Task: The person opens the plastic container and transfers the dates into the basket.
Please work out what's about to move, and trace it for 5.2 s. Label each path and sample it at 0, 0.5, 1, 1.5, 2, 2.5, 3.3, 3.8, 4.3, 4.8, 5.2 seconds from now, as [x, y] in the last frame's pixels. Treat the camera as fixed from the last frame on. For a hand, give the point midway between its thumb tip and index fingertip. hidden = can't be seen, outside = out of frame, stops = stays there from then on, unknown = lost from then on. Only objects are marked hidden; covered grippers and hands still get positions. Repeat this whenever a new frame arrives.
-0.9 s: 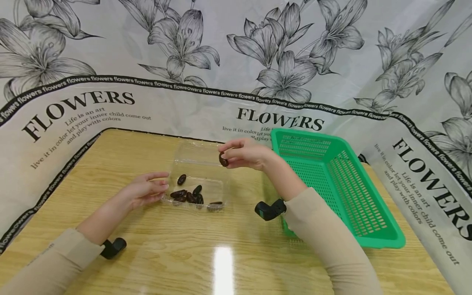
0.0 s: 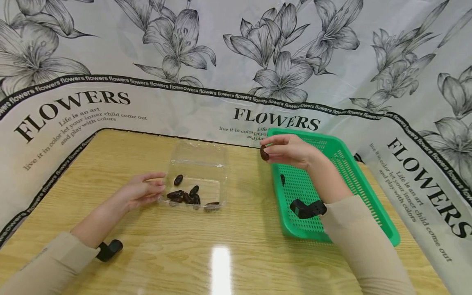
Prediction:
dark brown date: [264, 153] [283, 155] [289, 167] [291, 175] [293, 178] [289, 181] stops
right hand: [270, 147] [289, 149] [295, 162] [296, 169] [300, 173] [298, 170] [270, 151] [236, 167] [217, 192] [216, 205] [216, 203]

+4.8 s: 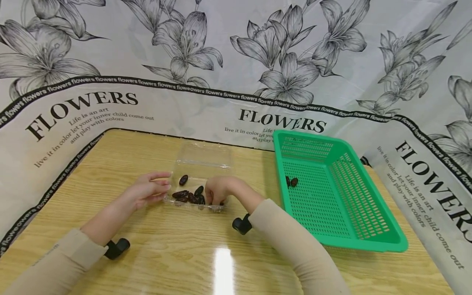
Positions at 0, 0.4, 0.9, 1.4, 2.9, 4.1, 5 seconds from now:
long reddish-brown date: [217, 206] [217, 205] [211, 201] [208, 194] [241, 162] [307, 163] [307, 182]
right hand: [221, 205] [221, 203] [214, 200] [212, 192] [247, 160] [312, 160] [310, 179]

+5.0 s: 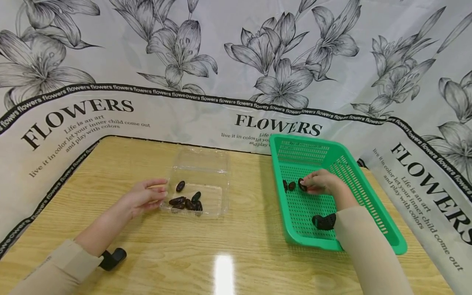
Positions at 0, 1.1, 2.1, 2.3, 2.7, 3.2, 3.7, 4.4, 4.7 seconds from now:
right hand: [307, 183] [309, 178] [261, 158] [249, 163] [230, 174] [214, 190] [208, 204] [203, 205] [203, 204]

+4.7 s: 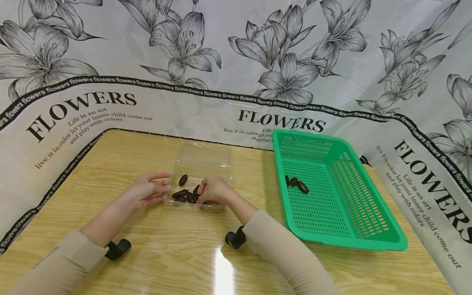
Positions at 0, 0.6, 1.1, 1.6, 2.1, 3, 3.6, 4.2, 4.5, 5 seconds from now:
dark brown date: [201, 197] [198, 193] [205, 181] [226, 169] [261, 160] [307, 164] [319, 173] [315, 183] [313, 184] [313, 188]
right hand: [205, 198] [204, 191] [211, 179] [231, 166] [268, 157] [312, 160] [323, 170] [320, 180] [317, 182] [320, 175]

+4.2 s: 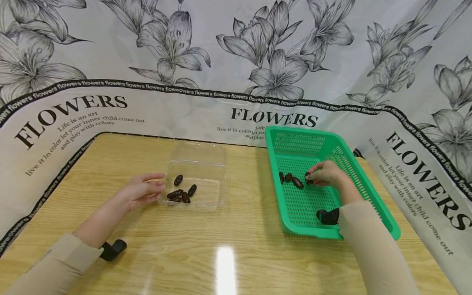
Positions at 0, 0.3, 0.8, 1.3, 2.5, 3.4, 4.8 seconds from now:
dark brown date: [192, 190] [192, 190] [192, 190] [192, 190] [192, 190] [192, 192] [197, 182]
right hand: [313, 175] [311, 177] [313, 170] [284, 149] [215, 169] [200, 188] [203, 178]

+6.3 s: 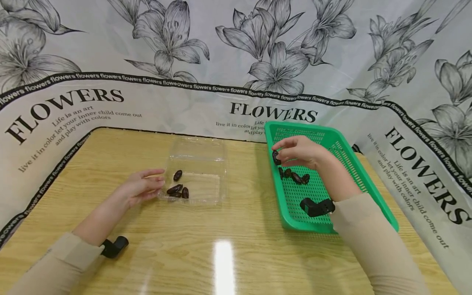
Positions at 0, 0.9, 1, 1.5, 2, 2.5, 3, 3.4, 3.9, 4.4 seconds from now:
dark brown date: [277, 157] [287, 163] [285, 163] [283, 163] stops
right hand: [282, 153] [293, 159] [292, 159] [289, 159] [290, 161] [290, 148] [281, 142] [265, 139] [238, 150] [211, 171]

